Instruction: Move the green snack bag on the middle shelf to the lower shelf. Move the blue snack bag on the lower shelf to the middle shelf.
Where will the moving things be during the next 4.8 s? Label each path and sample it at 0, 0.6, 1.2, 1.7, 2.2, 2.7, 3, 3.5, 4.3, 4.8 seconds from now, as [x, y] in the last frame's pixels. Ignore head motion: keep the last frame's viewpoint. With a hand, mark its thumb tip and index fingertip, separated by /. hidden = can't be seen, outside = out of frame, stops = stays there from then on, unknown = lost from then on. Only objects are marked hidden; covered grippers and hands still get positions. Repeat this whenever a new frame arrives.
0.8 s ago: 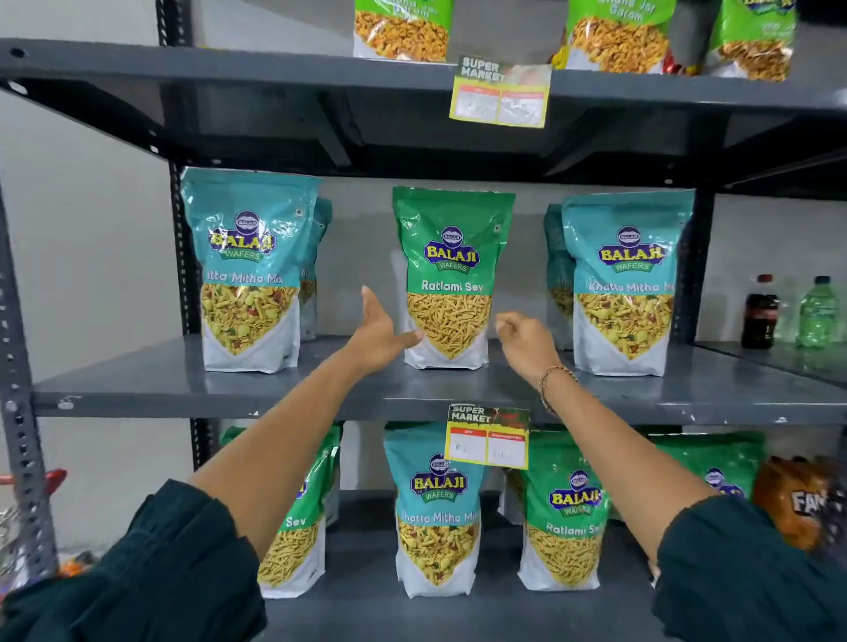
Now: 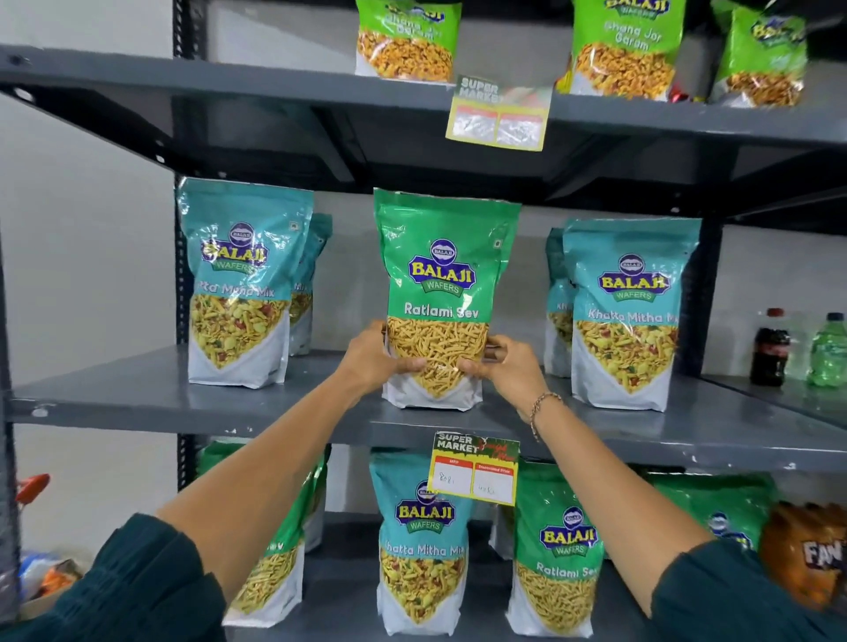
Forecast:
green Balaji Ratlami Sev snack bag: [441, 298] [391, 383] [294, 579] [296, 550] [291, 564] stops
blue Balaji Khatta Mitha snack bag: [423, 540] [423, 540] [423, 540] [423, 540] [423, 540] [423, 540] [423, 524] [426, 538] [494, 608] [463, 411]
left hand: [430, 363]/[400, 332] [354, 510]/[320, 431] outside/[242, 609] [277, 641]/[247, 584] outside [413, 612]/[363, 565] [411, 604]/[370, 561] [408, 619]/[388, 570] outside [411, 560]/[382, 508]
right hand: [457, 367]/[473, 343] [408, 517]/[434, 465] outside/[346, 627] [307, 639]/[335, 601] outside/[347, 610] [460, 627]/[471, 614] [434, 606]/[458, 582] [439, 628]/[455, 594] outside [487, 577]/[501, 525]

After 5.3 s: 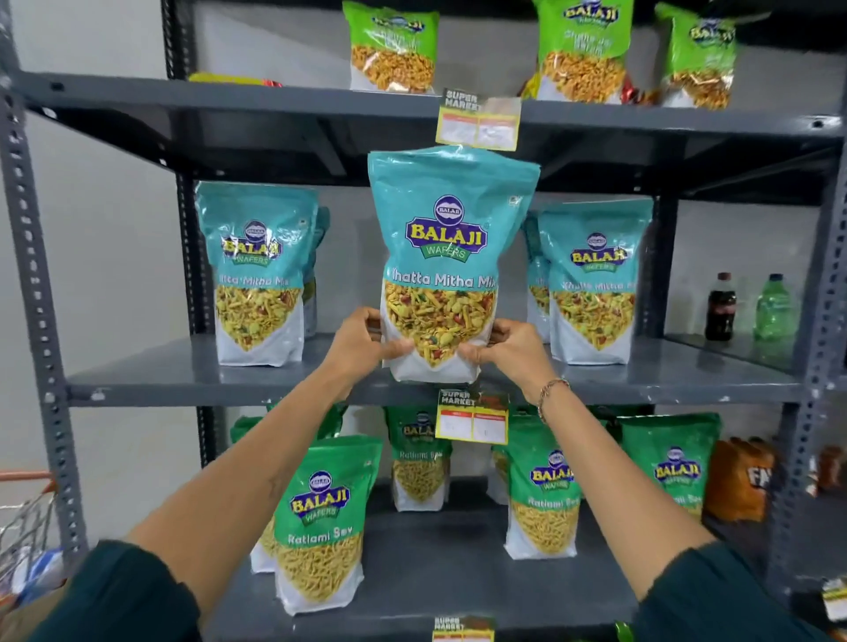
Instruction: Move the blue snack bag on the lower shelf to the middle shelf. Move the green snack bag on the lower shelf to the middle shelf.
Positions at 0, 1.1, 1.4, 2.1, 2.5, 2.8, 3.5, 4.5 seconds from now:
green Balaji Ratlami Sev snack bag: [322, 522] [322, 522] [322, 522] [322, 522] [322, 522] [322, 522] [379, 495] [426, 478]
blue Balaji Khatta Mitha snack bag: [445, 265] [440, 281] [440, 282] [438, 354] stops
left hand: [415, 344]/[391, 326] [423, 336]/[406, 323] [423, 336]/[405, 323] [397, 341]/[402, 346] [329, 485]/[334, 489] [273, 584]/[251, 571] [363, 570]/[333, 560] [416, 546]/[399, 523]
right hand: [456, 349]/[468, 338] [454, 339]/[460, 329] [455, 339]/[459, 330] [445, 347]/[446, 339] [370, 516]/[370, 510] [367, 575]/[371, 558] [395, 571]/[404, 542] [444, 545]/[450, 522]

